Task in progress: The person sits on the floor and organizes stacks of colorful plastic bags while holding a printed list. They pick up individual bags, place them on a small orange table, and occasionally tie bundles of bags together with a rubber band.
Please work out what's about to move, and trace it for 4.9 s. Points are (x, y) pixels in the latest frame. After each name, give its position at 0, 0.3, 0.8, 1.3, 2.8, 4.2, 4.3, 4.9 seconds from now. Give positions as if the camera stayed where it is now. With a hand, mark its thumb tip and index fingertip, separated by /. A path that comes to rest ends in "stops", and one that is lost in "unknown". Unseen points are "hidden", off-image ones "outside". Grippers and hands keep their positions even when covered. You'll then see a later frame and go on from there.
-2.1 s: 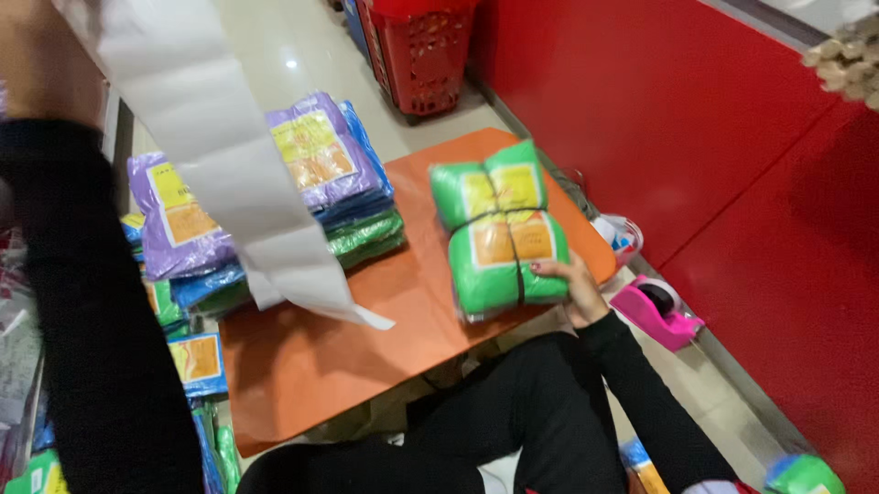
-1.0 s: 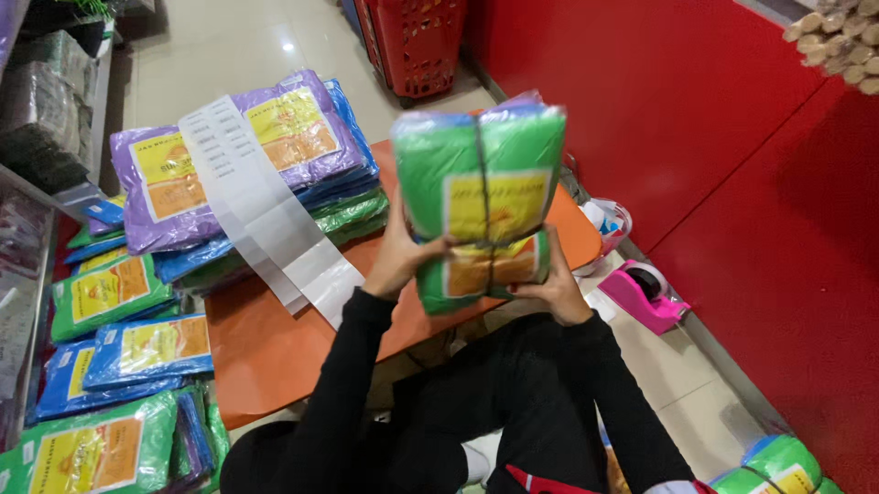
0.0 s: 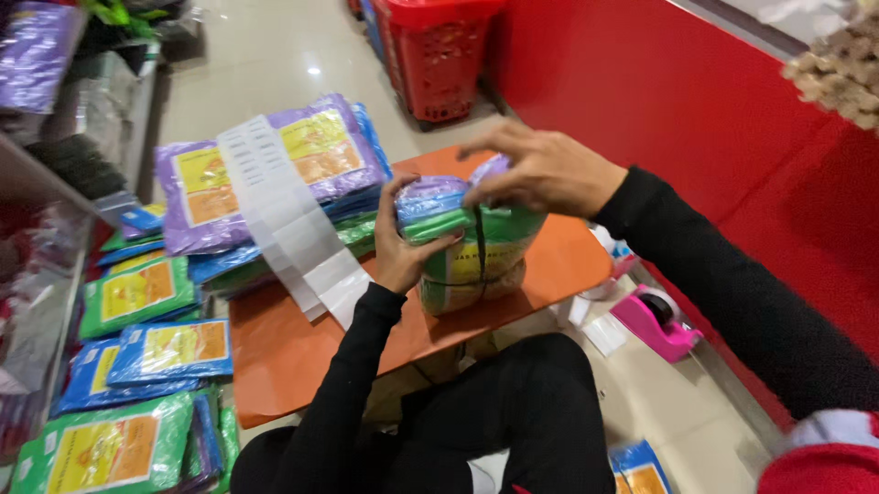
bundle of green, blue and purple bag packs: (470, 240) (436, 253) (431, 261) (422, 266) (461, 299) (460, 272) stops
black rubber band: (481, 261) (443, 270) (444, 279) (441, 274) (478, 288) (456, 276) (460, 275) (467, 279)
left hand: (460, 236)/(413, 176) (423, 245)/(371, 182) (420, 253)/(409, 193) (400, 256)/(403, 203) (430, 354)/(441, 346) (448, 287)/(425, 246) (448, 286)/(427, 248) (443, 269)/(434, 230)
right hand: (485, 198)/(471, 200) (445, 210)/(445, 219) (467, 254)/(444, 243) (468, 261)/(443, 243) (477, 390)/(471, 354) (485, 285)/(483, 247) (484, 284)/(486, 257) (525, 275)/(497, 257)

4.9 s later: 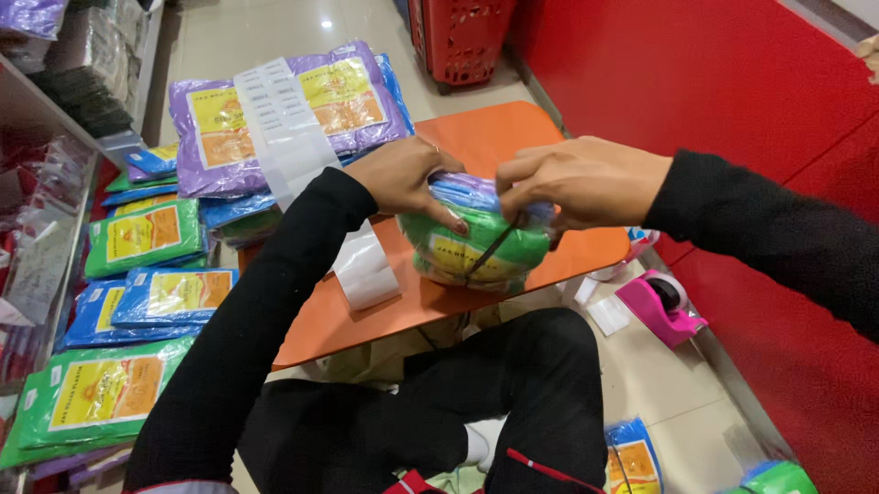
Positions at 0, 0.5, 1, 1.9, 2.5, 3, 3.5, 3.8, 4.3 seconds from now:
bundle of green, blue and purple bag packs: (481, 233) (489, 262) (483, 279) (476, 283) (482, 264) (488, 251) (494, 250) (498, 244) (484, 200)
black rubber band: (492, 247) (499, 286) (491, 291) (461, 286) (479, 272) (489, 260) (500, 258) (512, 267) (529, 239)
left hand: (467, 234)/(459, 194) (463, 272)/(469, 222) (446, 289)/(453, 239) (425, 281)/(453, 233) (440, 267)/(461, 217) (449, 258)/(465, 208) (459, 254)/(469, 208) (478, 254)/(475, 213) (446, 210)/(436, 182)
right hand: (551, 247)/(526, 226) (533, 283)/(527, 276) (527, 259)/(489, 250) (512, 302)/(509, 271) (507, 286)/(531, 261) (511, 269)/(529, 242) (524, 291)/(540, 243) (548, 267)/(566, 254) (585, 271)/(569, 251)

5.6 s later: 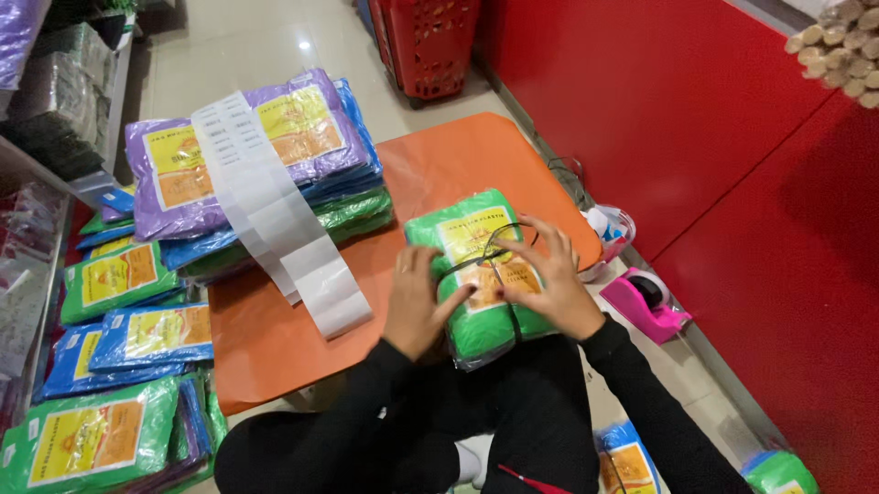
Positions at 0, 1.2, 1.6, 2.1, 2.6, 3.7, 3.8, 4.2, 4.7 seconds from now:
bundle of green, blue and purple bag packs: (481, 274) (488, 247) (485, 248) (469, 230) (490, 250) (453, 240) stops
black rubber band: (494, 257) (501, 277) (501, 277) hidden hidden (560, 463) (539, 414) hidden hidden
green plastic bag pack: hidden (494, 232) (492, 236) (473, 214) (495, 240) (463, 223) stops
left hand: (473, 293)/(444, 252) (482, 326)/(467, 319) (453, 327)/(456, 306) (521, 305)/(500, 277) (459, 335)/(447, 328) (544, 451)/(543, 449) (528, 396)/(533, 382) (540, 325)/(543, 298) (418, 257)/(413, 217)
right hand: (495, 287)/(504, 234) (439, 157)/(468, 166) (469, 178)/(489, 181) (482, 174)/(521, 186) (502, 196)/(512, 176) (486, 175)/(510, 153) (519, 186)/(528, 168) (644, 249)/(636, 242) (585, 151)/(604, 132)

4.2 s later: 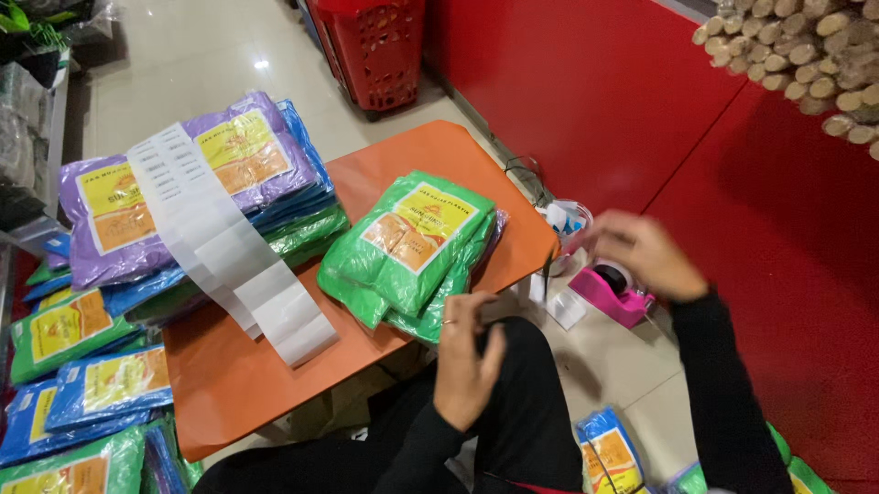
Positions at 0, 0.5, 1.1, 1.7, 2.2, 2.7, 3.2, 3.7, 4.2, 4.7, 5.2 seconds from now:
white barcode label strip: (222, 244) (222, 244) (222, 244) (222, 244) (222, 244) (223, 242) (232, 251) (273, 342) (259, 304) (266, 303) (250, 310)
bundle of green, blue and purple bag packs: (412, 254) (412, 254) (439, 252) (499, 223) (457, 219) stops
green plastic bag pack: (419, 236) (419, 236) (440, 231) (484, 184) (430, 209) (399, 269) (381, 288) stops
green plastic bag pack: hidden hidden hidden (513, 267) (438, 298) hidden hidden hidden hidden hidden hidden
left hand: (498, 328)/(498, 300) (372, 274)/(362, 234) (456, 233)/(402, 223) (464, 217)/(430, 217) (407, 280)/(382, 272) (275, 296)/(220, 305) (280, 335)/(254, 310) (219, 293)/(236, 283) (236, 305)/(239, 291) (262, 314)/(225, 294) (252, 338)/(215, 321)
right hand: (593, 240)/(586, 234) (534, 150)/(549, 130) (454, 253)/(494, 210) (505, 168)/(513, 152) (473, 192)/(479, 182) (424, 255)/(430, 244) (302, 306)/(293, 286) (333, 390)/(327, 361) (269, 329)/(258, 314) (274, 360)/(271, 361) (420, 205)/(421, 210)

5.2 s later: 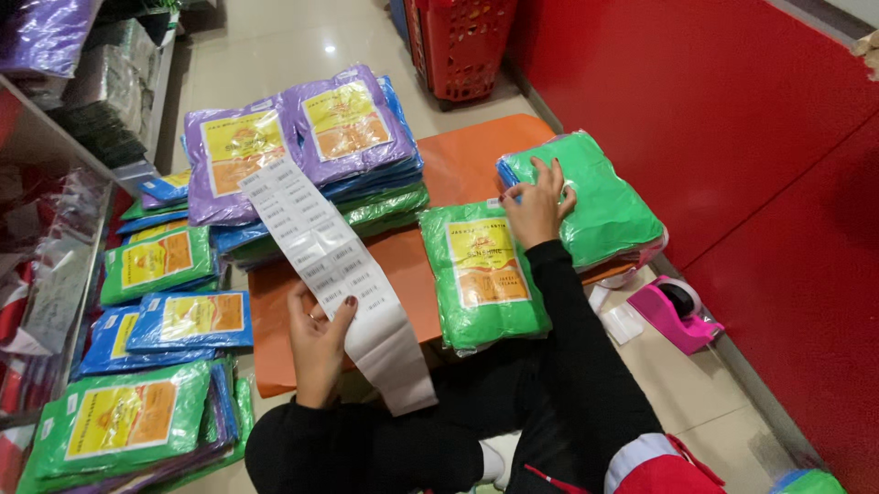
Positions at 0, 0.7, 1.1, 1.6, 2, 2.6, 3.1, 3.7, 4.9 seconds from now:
white barcode label strip: (339, 274) (345, 274) (347, 283) (343, 302) (345, 308) (362, 293) (388, 302) (313, 347) (357, 373)
green plastic bag pack: (483, 269) (483, 269) (483, 269) (483, 278) (446, 115) (341, 119) stops
small white barcode sticker: (496, 203) (492, 214) (490, 221) (490, 221) outside (390, 43) (346, 73) stops
small white barcode sticker: hidden hidden hidden hidden hidden hidden hidden (477, 306) (460, 201)
left hand: (346, 300)/(313, 278) (359, 315)/(332, 293) (357, 323)/(331, 298) (351, 346)/(321, 321) (355, 347)/(325, 325) (365, 317)/(332, 293) (398, 299)/(374, 277) (306, 335)/(244, 327) (343, 347)/(303, 322)
right hand: (508, 200)/(509, 204) (478, 220)/(494, 201) (471, 234)/(503, 208) (508, 297)/(539, 281) (518, 139)/(532, 137) (369, 200)/(366, 192) (418, 322)/(423, 307) (504, 339)/(478, 317) (477, 220)/(468, 208)

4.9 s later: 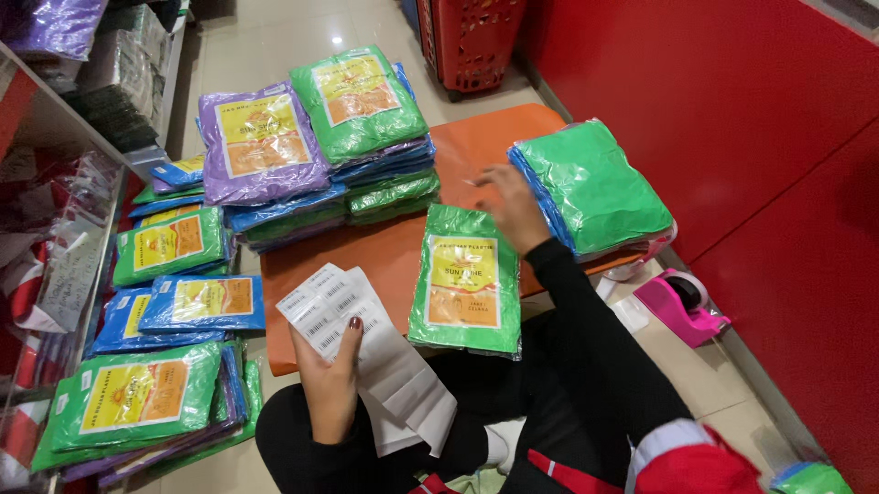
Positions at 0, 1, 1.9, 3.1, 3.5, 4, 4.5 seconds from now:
white barcode label strip: (365, 350) (431, 318) (407, 331) (444, 287) (449, 269) (437, 256) (404, 262)
green plastic bag pack: (467, 279) (467, 279) (394, 125) (249, 139) stops
green plastic bag pack: (597, 184) (597, 184) (597, 184) (597, 184) (597, 184) (606, 170) (548, 165)
small white barcode sticker: (470, 181) hidden hidden (254, 80) stops
small white barcode sticker: hidden hidden hidden hidden hidden (599, 149) (659, 116)
left hand: (354, 321)/(314, 297) (427, 294)/(408, 277) (400, 317)/(390, 300) (420, 229)/(410, 214) (424, 228)/(407, 208) (410, 224)/(384, 201) (372, 230)/(339, 202)
right hand: (486, 203)/(478, 191) (494, 215)/(513, 209) (447, 156)/(442, 143) (441, 266)/(435, 254) (443, 245)/(442, 242) (547, 230)/(573, 186) (602, 193)/(668, 124)

